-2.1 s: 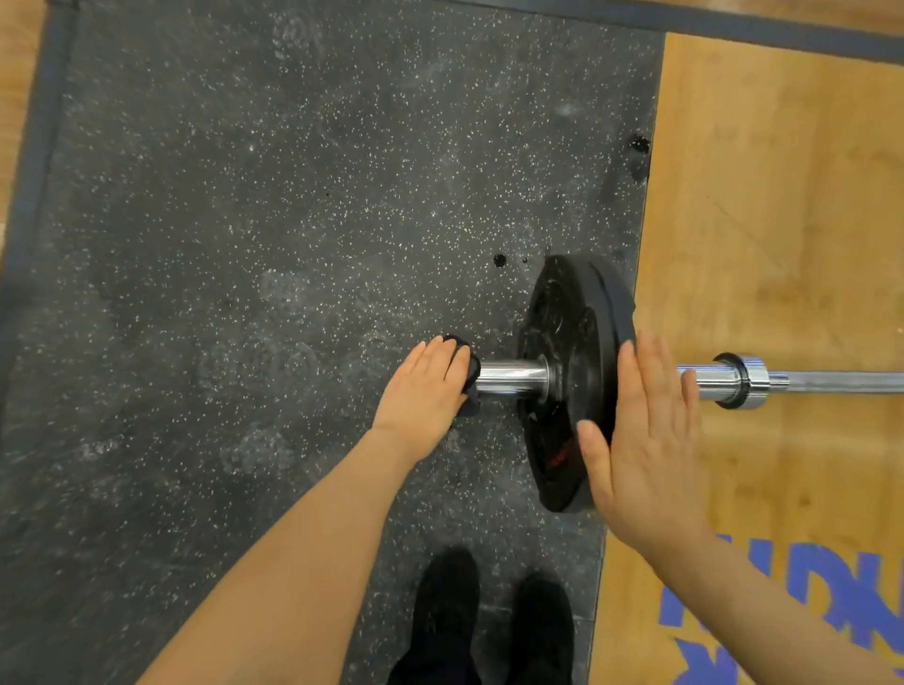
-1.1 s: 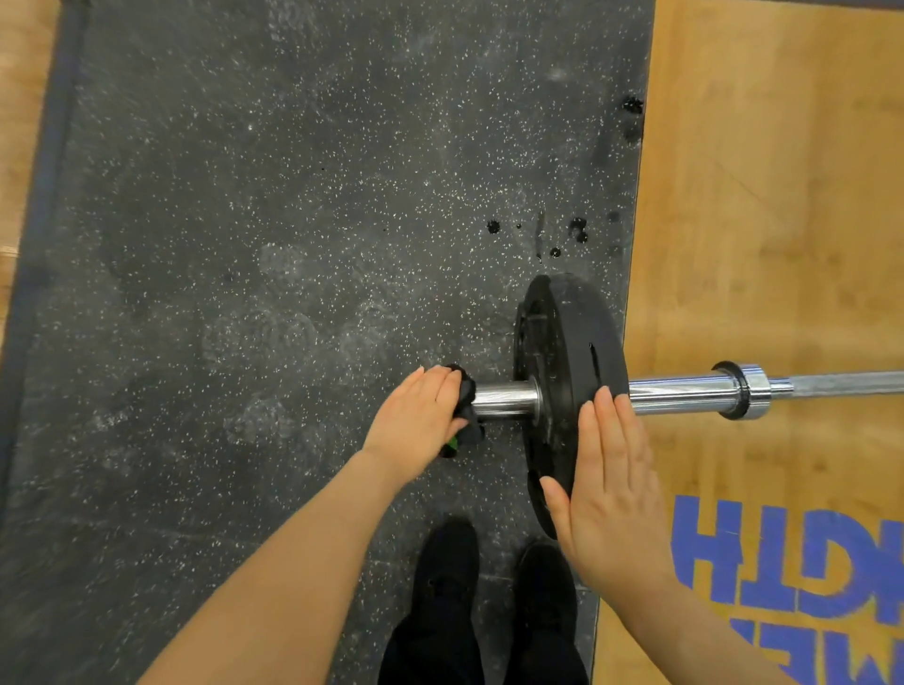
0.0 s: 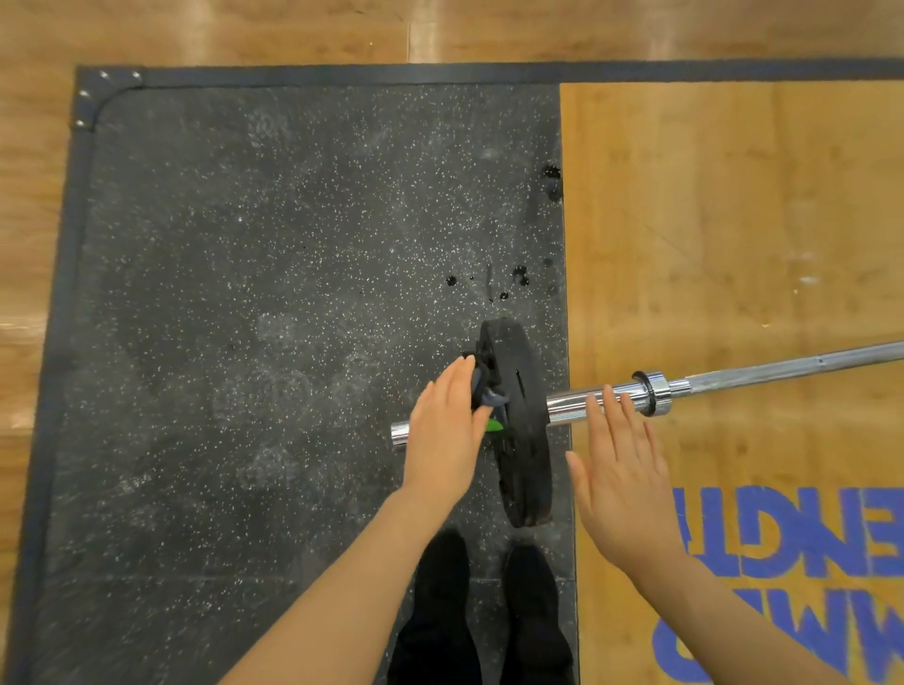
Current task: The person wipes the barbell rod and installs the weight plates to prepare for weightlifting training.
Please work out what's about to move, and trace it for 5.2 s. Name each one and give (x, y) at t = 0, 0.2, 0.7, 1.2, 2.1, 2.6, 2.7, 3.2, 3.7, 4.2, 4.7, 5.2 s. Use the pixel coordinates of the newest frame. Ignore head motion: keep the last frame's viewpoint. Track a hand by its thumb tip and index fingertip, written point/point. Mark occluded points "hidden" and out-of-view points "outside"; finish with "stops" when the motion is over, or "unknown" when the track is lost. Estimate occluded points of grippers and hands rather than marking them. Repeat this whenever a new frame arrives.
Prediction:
dark gray and green cloth: (487, 395) (535, 397) (562, 449) (551, 434) (551, 389) (544, 449) (548, 444) (549, 444) (550, 424) (547, 407) (526, 392) (545, 416)
left hand: (486, 402)/(467, 355) (538, 411)/(520, 356) (565, 465)/(546, 413) (561, 469)/(540, 417) (567, 406)/(544, 366) (545, 453)/(524, 409) (548, 442)/(526, 398) (553, 451)/(537, 409) (560, 416)/(551, 385) (573, 409)/(527, 356) (536, 350)/(538, 323) (569, 430)/(559, 374)
right hand: (573, 446)/(592, 398) (614, 456)/(628, 407) (722, 484)/(697, 422) (662, 440)/(648, 390) (591, 402)/(588, 374) (590, 398)/(583, 366) (587, 401)/(582, 368) (582, 408)/(582, 367) (586, 411)/(584, 364) (584, 409)/(586, 381) (581, 409)/(586, 378) (582, 419)/(587, 387)

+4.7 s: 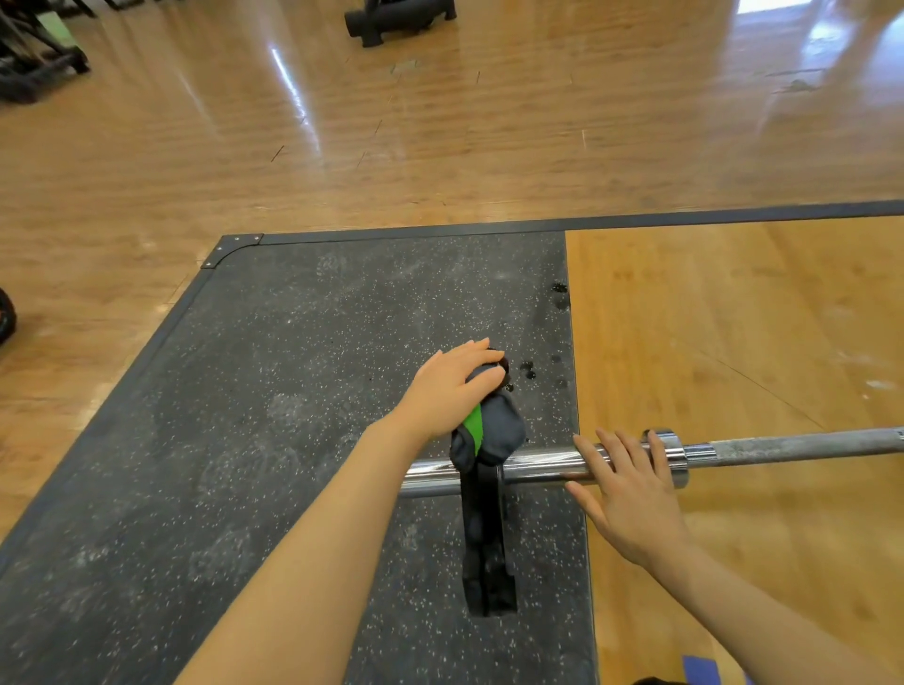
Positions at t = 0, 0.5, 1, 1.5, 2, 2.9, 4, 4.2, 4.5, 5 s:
dark gray and green cloth: (490, 427) (498, 433) (505, 435) (508, 462) (497, 467) (492, 451) (479, 436) (487, 413) (488, 436) (496, 489)
left hand: (495, 369)/(504, 351) (525, 448)/(514, 385) (510, 404)/(518, 385) (510, 432)/(517, 414) (491, 440)/(505, 422) (488, 422)/(500, 403) (486, 414)/(499, 396) (493, 390)/(504, 389) (486, 415)/(494, 394) (504, 494)/(490, 447)
right hand: (573, 478)/(585, 453) (572, 486)/(587, 464) (580, 497)/(589, 471) (575, 484)/(558, 448) (575, 488)/(554, 452) (586, 530)/(561, 498) (584, 550)/(557, 493) (584, 547)/(557, 487) (581, 545)/(554, 485) (574, 517)/(549, 460)

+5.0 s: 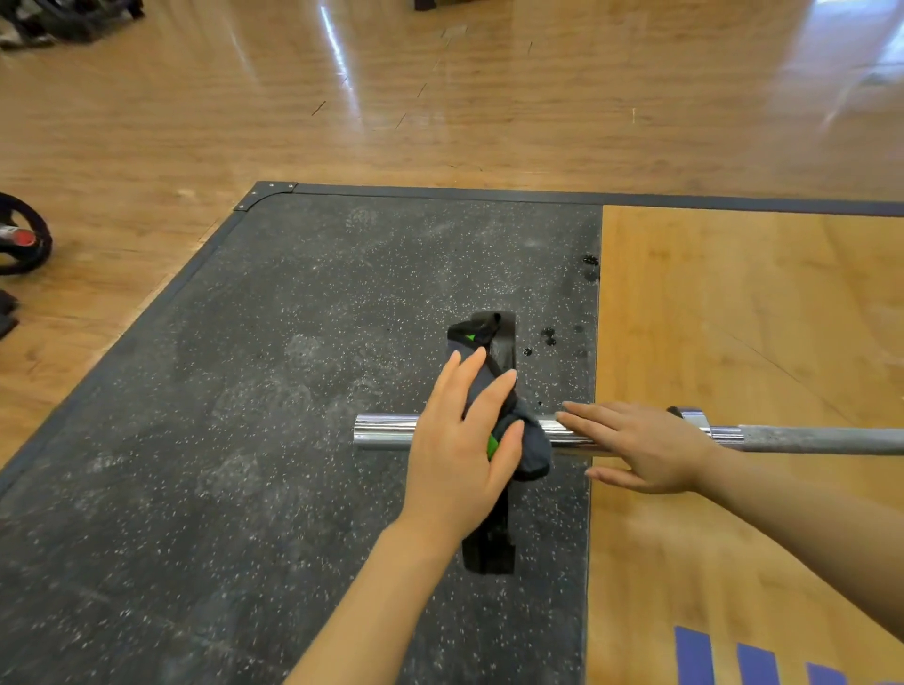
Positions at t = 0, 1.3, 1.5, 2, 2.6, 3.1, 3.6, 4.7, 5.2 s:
dark gray and green cloth: (508, 417) (508, 327) (510, 327) (513, 312) (514, 315) (490, 359) (517, 315) (518, 272) (517, 243)
left hand: (516, 420)/(506, 377) (516, 325)/(505, 290) (516, 325)/(505, 290) (516, 308)/(508, 274) (518, 314)/(510, 279) (485, 359)/(477, 327) (520, 314)/(510, 285) (520, 280)/(509, 256) (513, 249)/(506, 225)
right hand: (582, 466)/(562, 412) (571, 425)/(571, 365) (572, 408)/(568, 352) (571, 393)/(567, 342) (570, 392)/(566, 340) (570, 378)/(565, 336) (566, 356)/(564, 324) (581, 338)/(578, 305) (613, 324)/(609, 287)

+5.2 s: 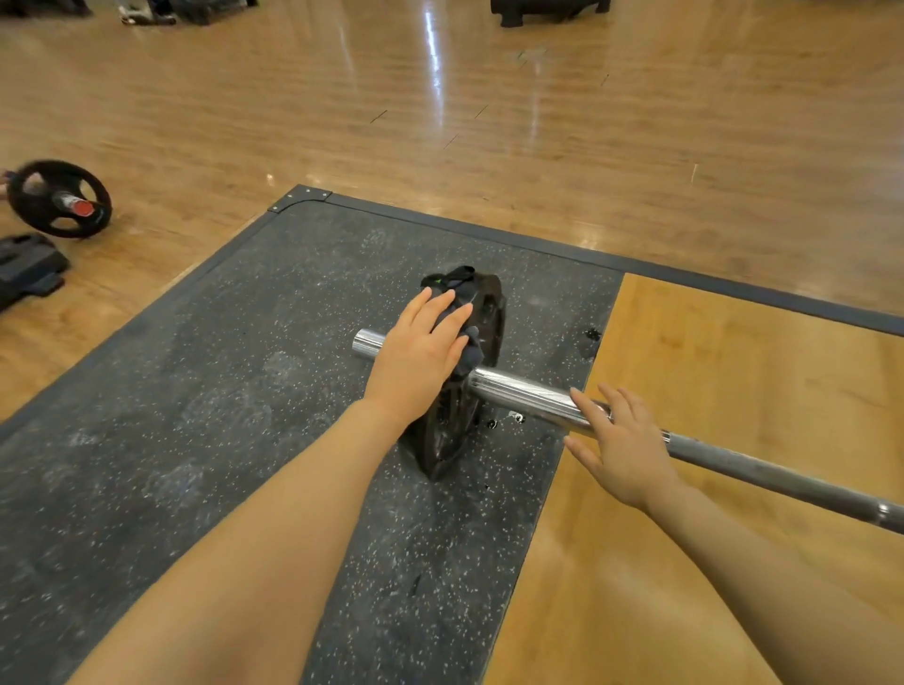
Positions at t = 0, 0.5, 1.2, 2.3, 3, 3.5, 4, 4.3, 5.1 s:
dark gray and green cloth: (463, 333) (486, 302) (483, 295) (475, 328) (483, 297) (475, 330) (454, 332) (436, 367) (455, 359)
left hand: (456, 339)/(456, 310) (484, 286)/(485, 263) (476, 291)/(478, 269) (471, 327)/(475, 297) (484, 302)/(481, 270) (472, 334)/(468, 299) (442, 323)/(439, 302) (421, 363)/(419, 344) (468, 370)/(436, 332)
right hand: (565, 434)/(575, 388) (573, 412)/(581, 370) (579, 385)/(585, 350) (572, 365)/(577, 358) (575, 380)/(571, 338) (575, 368)/(578, 331) (570, 364)/(576, 325) stops

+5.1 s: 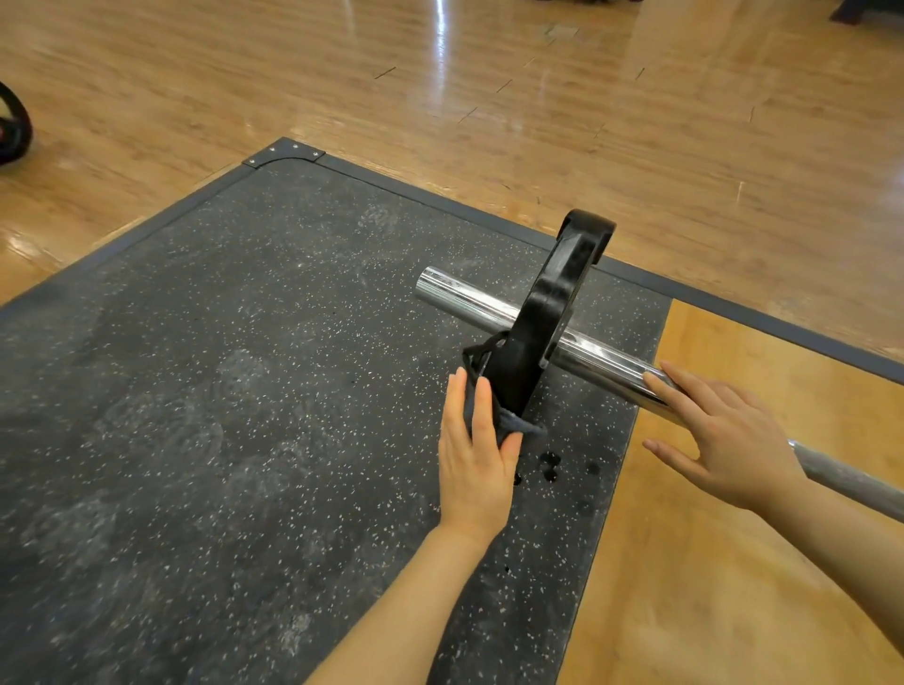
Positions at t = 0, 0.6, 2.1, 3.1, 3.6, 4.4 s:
dark gray and green cloth: (499, 412) (497, 420) (641, 420) (679, 478) (689, 475) (594, 450)
left hand: (513, 427)/(478, 373) (515, 441)/(478, 384) (631, 442)/(658, 377) (683, 490)/(683, 453) (716, 500)/(690, 457) (636, 480)/(579, 416)
right hand: (645, 435)/(651, 376) (646, 431)/(651, 375) (695, 494)/(735, 436) (741, 506)/(731, 460) (745, 507)/(731, 458) (742, 523)/(730, 472)

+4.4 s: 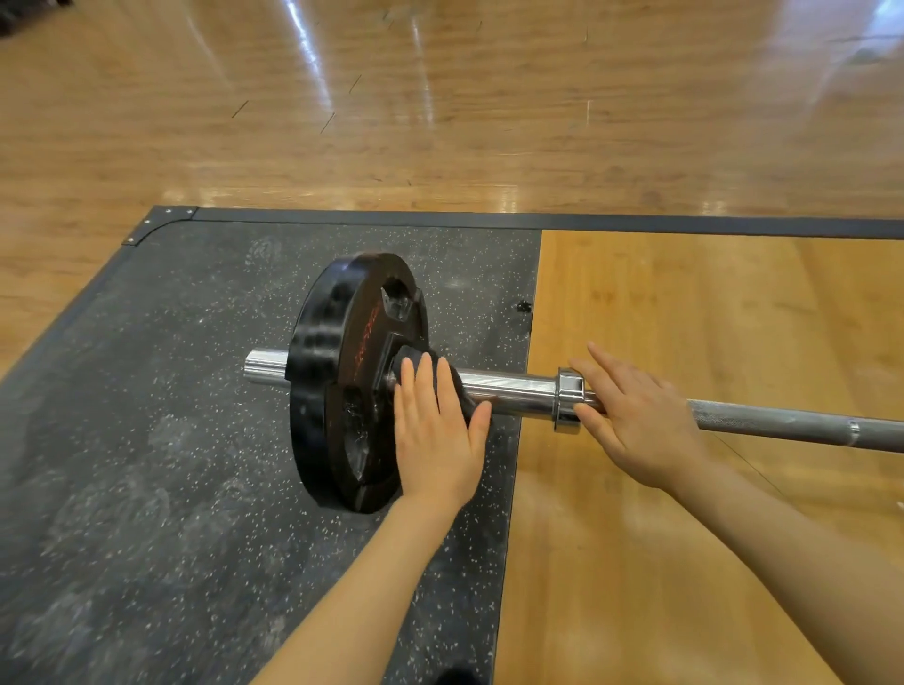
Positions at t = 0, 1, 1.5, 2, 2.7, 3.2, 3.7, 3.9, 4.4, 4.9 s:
dark gray and green cloth: (449, 387) (484, 384) (509, 462) (498, 551) (527, 622) (408, 624) (442, 657) (414, 646) outside outside
steel barbell with black weight plate: (530, 395) (549, 416) (579, 528) outside outside outside outside outside outside outside
left hand: (482, 399)/(436, 364) (531, 396)/(488, 360) (524, 480)/(507, 421) (517, 583)/(497, 504) (560, 670)/(534, 587) (432, 639)/(393, 586) (459, 660)/(426, 589) (436, 665)/(394, 589) outside/(363, 653) outside
right hand: (576, 401)/(573, 364) (575, 415)/(571, 371) (576, 490)/(569, 422) (594, 614)/(572, 527) (619, 663)/(623, 580) outside/(627, 594) outside/(628, 604) outside/(631, 613) outside/(636, 677) outside

